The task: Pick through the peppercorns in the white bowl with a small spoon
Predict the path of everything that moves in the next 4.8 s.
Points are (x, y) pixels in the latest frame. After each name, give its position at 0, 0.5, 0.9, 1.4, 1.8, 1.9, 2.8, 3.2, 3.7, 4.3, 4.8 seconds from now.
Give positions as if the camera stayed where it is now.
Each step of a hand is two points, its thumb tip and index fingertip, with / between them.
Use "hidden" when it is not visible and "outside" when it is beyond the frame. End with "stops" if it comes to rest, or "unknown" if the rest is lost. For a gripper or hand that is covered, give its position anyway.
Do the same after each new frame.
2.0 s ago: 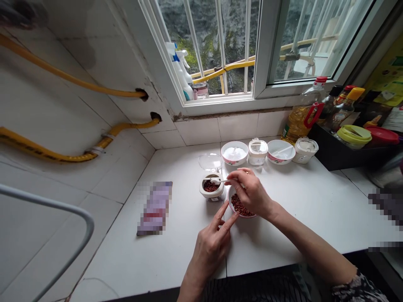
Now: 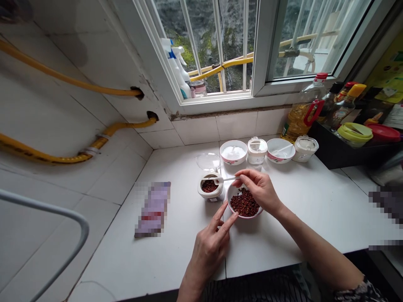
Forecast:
small white plastic spoon: (227, 179) (236, 179) (240, 194) (242, 192) (241, 194) (241, 193) (231, 177) (230, 178) (242, 194) stops
right hand: (239, 175)/(234, 177) (247, 176)/(240, 178) (248, 185)/(242, 193) (248, 183)/(245, 190) (247, 185)/(245, 190) (247, 184)/(246, 189) (241, 172)/(237, 174) (244, 176)/(236, 178) (249, 184)/(244, 192) stops

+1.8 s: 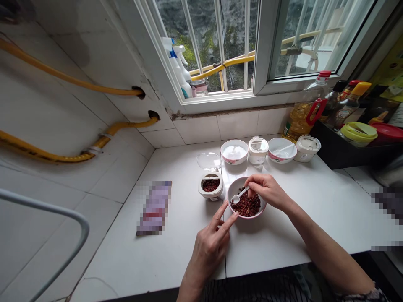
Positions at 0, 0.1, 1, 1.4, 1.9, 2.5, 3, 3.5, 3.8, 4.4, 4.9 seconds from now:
small white plastic spoon: (241, 194) (242, 193) (231, 177) (230, 178) (243, 193) (243, 193) (243, 192) (241, 188) (229, 177) (243, 188) (242, 193)
right hand: (248, 185)/(245, 190) (248, 184)/(246, 188) (242, 172)/(238, 174) (244, 176)/(237, 178) (249, 184)/(245, 191) (251, 182)/(246, 189) (251, 182)/(247, 189) (248, 179)/(245, 183) (241, 171)/(237, 175) (251, 180)/(245, 185) (250, 183)/(247, 187)

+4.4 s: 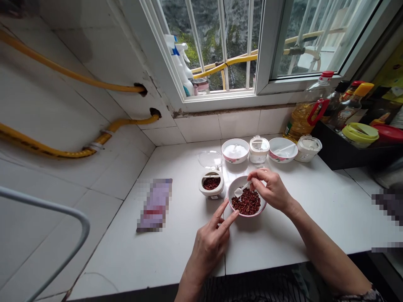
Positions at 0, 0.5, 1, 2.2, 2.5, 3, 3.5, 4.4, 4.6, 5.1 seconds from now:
small white plastic spoon: (244, 187) (243, 192) (242, 182) (247, 189) (253, 200) (247, 190) (245, 195) (245, 192) (243, 195) (244, 190)
right hand: (252, 179)/(246, 184) (251, 182)/(248, 186) (249, 172)/(248, 176) (256, 185)/(250, 191) (256, 190)/(253, 200) (255, 183)/(250, 190) (252, 186)/(248, 193) (253, 182)/(250, 189) (251, 185)/(247, 192) (251, 180)/(250, 185)

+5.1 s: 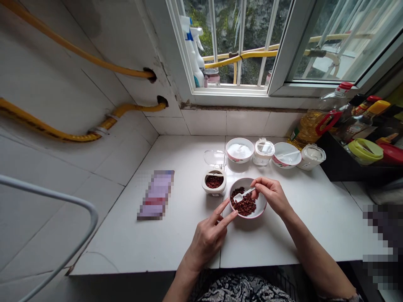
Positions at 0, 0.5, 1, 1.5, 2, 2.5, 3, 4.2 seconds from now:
small white plastic spoon: (246, 193) (224, 180) (249, 190) (246, 191) (245, 191) (244, 191) (244, 191) (251, 183)
right hand: (253, 184)/(251, 188) (237, 184)/(229, 184) (256, 184)/(251, 189) (255, 182)/(252, 187) (254, 182)/(251, 187) (253, 183)/(249, 188) (253, 184)/(250, 188) (258, 180)/(254, 183)

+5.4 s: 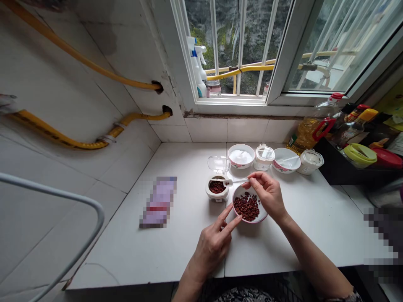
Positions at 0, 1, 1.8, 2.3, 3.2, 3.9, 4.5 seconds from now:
small white plastic spoon: (237, 181) (249, 197) (248, 191) (228, 183) (248, 195) (248, 195) (246, 198)
right hand: (249, 178)/(248, 179) (256, 188)/(253, 192) (256, 183)/(256, 184) (241, 181)/(238, 182) (255, 188)/(250, 193) stops

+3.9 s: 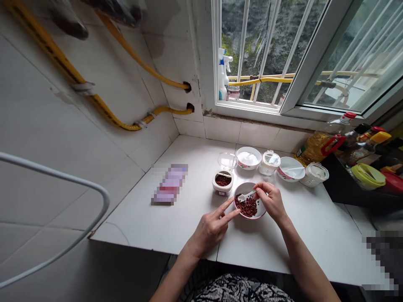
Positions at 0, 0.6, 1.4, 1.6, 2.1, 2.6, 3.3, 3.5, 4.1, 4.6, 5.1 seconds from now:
small white plastic spoon: (248, 195) (247, 196) (245, 182) (234, 180) (249, 196) (250, 195) (233, 183) (251, 184) (247, 193) (249, 194) (238, 176)
right hand: (257, 188)/(254, 192) (255, 189)/(252, 193) (257, 178)/(254, 180) (244, 183)/(240, 184) (258, 190)/(253, 195) (258, 188)/(256, 190) (244, 188)/(236, 188) (262, 183)/(256, 183) (256, 187)/(253, 190) (257, 187)/(255, 190) (249, 180)/(246, 179)

